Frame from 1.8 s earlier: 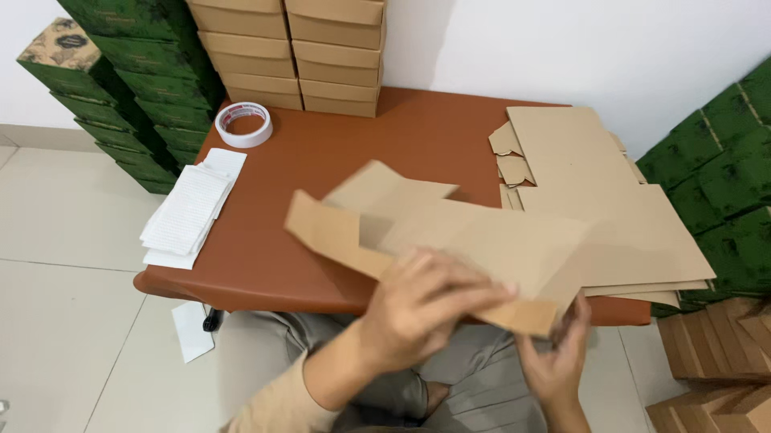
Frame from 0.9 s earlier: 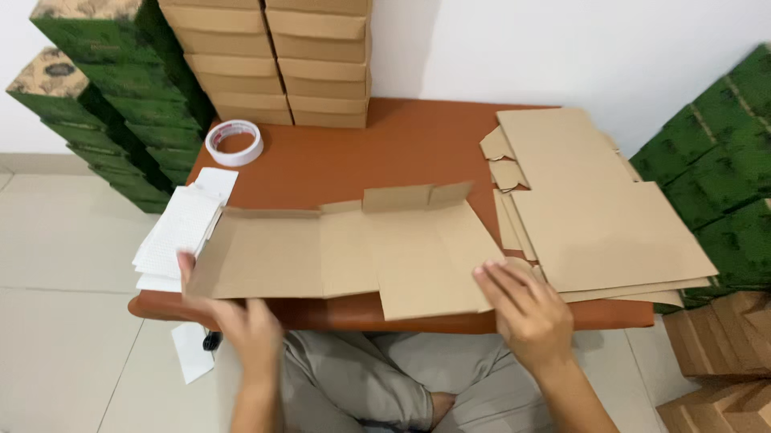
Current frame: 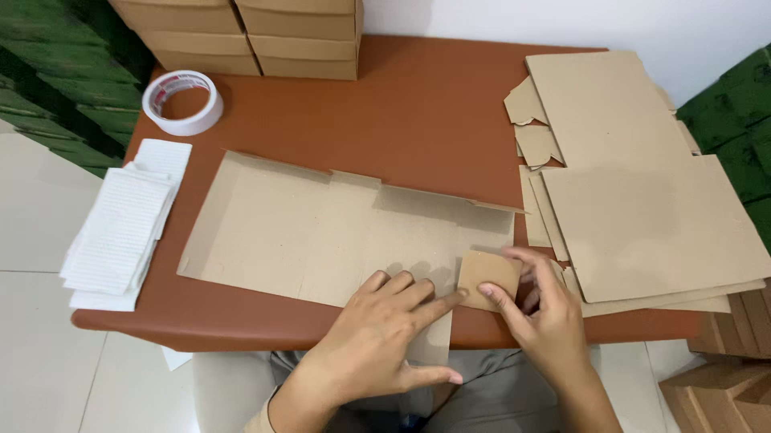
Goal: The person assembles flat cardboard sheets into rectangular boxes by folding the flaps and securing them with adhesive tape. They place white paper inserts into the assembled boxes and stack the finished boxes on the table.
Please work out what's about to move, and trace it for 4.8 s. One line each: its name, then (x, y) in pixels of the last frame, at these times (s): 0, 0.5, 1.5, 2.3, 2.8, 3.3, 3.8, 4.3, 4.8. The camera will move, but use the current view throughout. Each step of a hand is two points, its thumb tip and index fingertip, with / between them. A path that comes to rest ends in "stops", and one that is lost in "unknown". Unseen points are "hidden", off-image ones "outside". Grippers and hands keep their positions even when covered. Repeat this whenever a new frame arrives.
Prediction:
brown cardboard box blank: (355, 247) (352, 247) (346, 237) (345, 226) (321, 222) stops
left hand: (464, 381)/(464, 295) (455, 355)/(452, 291) (354, 303)/(374, 289) (350, 278)/(376, 257) (300, 271)/(311, 238) (305, 307)/(304, 269) (297, 258)/(294, 236) (284, 272)/(306, 259) (255, 332)/(232, 258)
right hand: (486, 289)/(503, 256) (460, 335)/(463, 305) (457, 328)/(440, 295) (465, 312)/(431, 292) (350, 295)/(339, 276) (334, 300)/(333, 281) (352, 265)/(344, 262) (322, 284)/(303, 268) (356, 261)/(320, 266)

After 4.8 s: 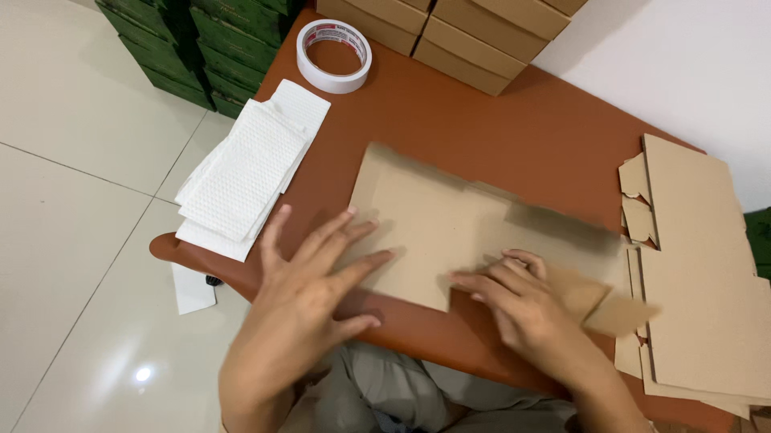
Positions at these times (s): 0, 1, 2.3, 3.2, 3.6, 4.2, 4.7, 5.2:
brown cardboard box blank: (482, 241) (492, 247) (488, 253) (489, 246) (489, 245) (497, 253) (482, 239) (521, 254)
left hand: (375, 330)/(395, 252) (389, 296)/(374, 313) (338, 324)/(357, 286) (345, 275)/(345, 274) (348, 270)/(342, 276) (348, 248)/(336, 240) (570, 313)/(576, 259) (590, 340)/(588, 342)
right hand: (488, 288)/(452, 281) (456, 296)/(452, 296) (356, 328)/(369, 300) (392, 296)/(368, 285) (384, 298)/(358, 284) (551, 346)/(574, 314) (619, 321)/(632, 321) (627, 357)/(631, 341)

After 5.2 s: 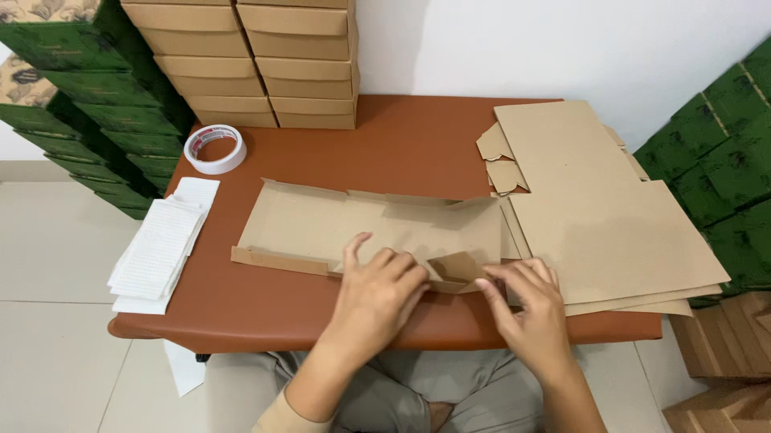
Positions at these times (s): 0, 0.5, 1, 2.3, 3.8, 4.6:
brown cardboard box blank: (371, 235) (362, 233) (357, 229) (358, 240) (364, 239) (430, 240)
left hand: (426, 279)/(421, 281) (442, 290)/(435, 301) (447, 287)/(439, 299) (446, 305)/(446, 299) (403, 299)/(425, 316) (365, 328)/(353, 303)
right hand: (477, 285)/(481, 271) (463, 279)/(454, 276) (459, 274)/(450, 271) (461, 287)/(454, 289) (495, 211)/(465, 226) (396, 312)/(402, 309)

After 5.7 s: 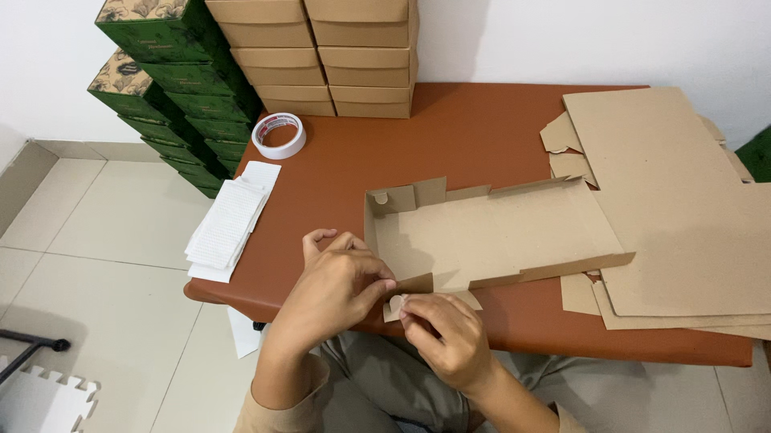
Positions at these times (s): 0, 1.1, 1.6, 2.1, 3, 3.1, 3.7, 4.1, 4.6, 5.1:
brown cardboard box blank: (488, 238) (494, 238) (493, 239) (480, 236) (487, 234) (488, 234) (474, 215) (463, 207) (450, 203) (450, 212)
left hand: (393, 283)/(390, 290) (391, 287)/(391, 296) (399, 312)/(392, 298) (384, 299)/(375, 300) (366, 272)/(380, 282) (370, 267)/(379, 277) (404, 242)/(423, 257) (409, 249)/(420, 265) (420, 235)/(426, 253) (435, 259)/(429, 277)
right hand: (405, 313)/(407, 312) (411, 301)/(409, 314) (403, 315)/(407, 306) (396, 280)/(388, 289) (403, 273)/(409, 283) (401, 270)/(408, 279) (514, 268)/(512, 269) (487, 260)/(491, 254) (462, 257)/(447, 246) (459, 252)/(436, 244)

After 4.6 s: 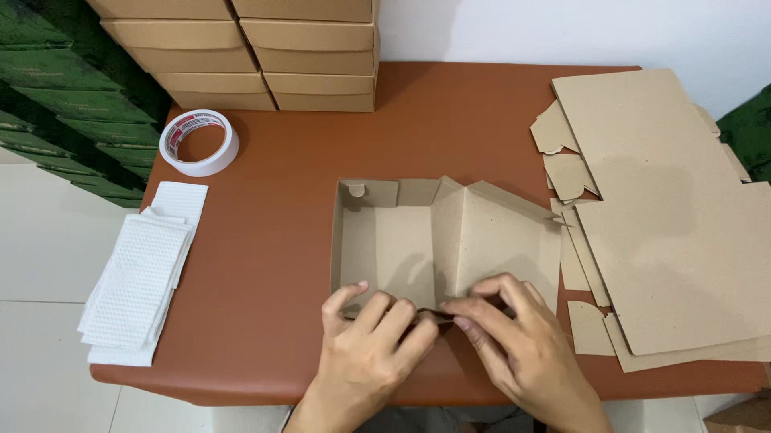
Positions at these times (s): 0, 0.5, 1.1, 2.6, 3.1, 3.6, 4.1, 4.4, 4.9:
brown cardboard box blank: (446, 250) (448, 268) (452, 269) (446, 264) (465, 306) (471, 312) (394, 292) (364, 292) (371, 271)
left hand: (413, 306)/(422, 328) (438, 344)/(430, 363) (440, 341)/(430, 360) (424, 329)/(430, 328) (397, 321)/(401, 343) (356, 327)/(384, 318) (103, 421)/(125, 407) (417, 406)/(416, 368) (375, 324)/(381, 338)
right hand: (465, 320)/(444, 305) (463, 319)/(433, 313) (460, 322)/(438, 320) (447, 303)/(439, 312) (427, 242)/(420, 249) (533, 231)/(487, 247) (485, 303)/(482, 305) (434, 336)/(422, 325) (475, 321)/(463, 323)

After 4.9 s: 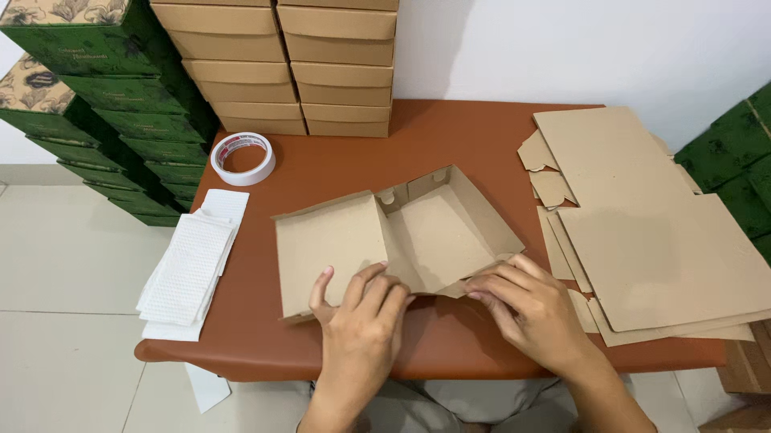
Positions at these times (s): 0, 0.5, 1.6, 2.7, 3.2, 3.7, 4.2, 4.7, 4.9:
brown cardboard box blank: (392, 247) (390, 244) (412, 232) (409, 236) (406, 235) (403, 232) (417, 226) (417, 229) (426, 223)
left hand: (395, 288)/(400, 299) (388, 295)/(382, 294) (442, 277)/(436, 272) (449, 267)/(444, 267) (434, 288)/(441, 275) (433, 284)/(438, 263) (438, 286)/(441, 276) (437, 275)/(435, 268) (439, 270)/(437, 268)
right hand: (476, 287)/(466, 289) (484, 315)/(465, 312) (457, 302)/(466, 310) (459, 288)/(468, 305) (458, 291)/(466, 302) (458, 247)/(446, 245) (442, 261)/(436, 263) (458, 295)/(446, 279) (455, 284)/(448, 269)

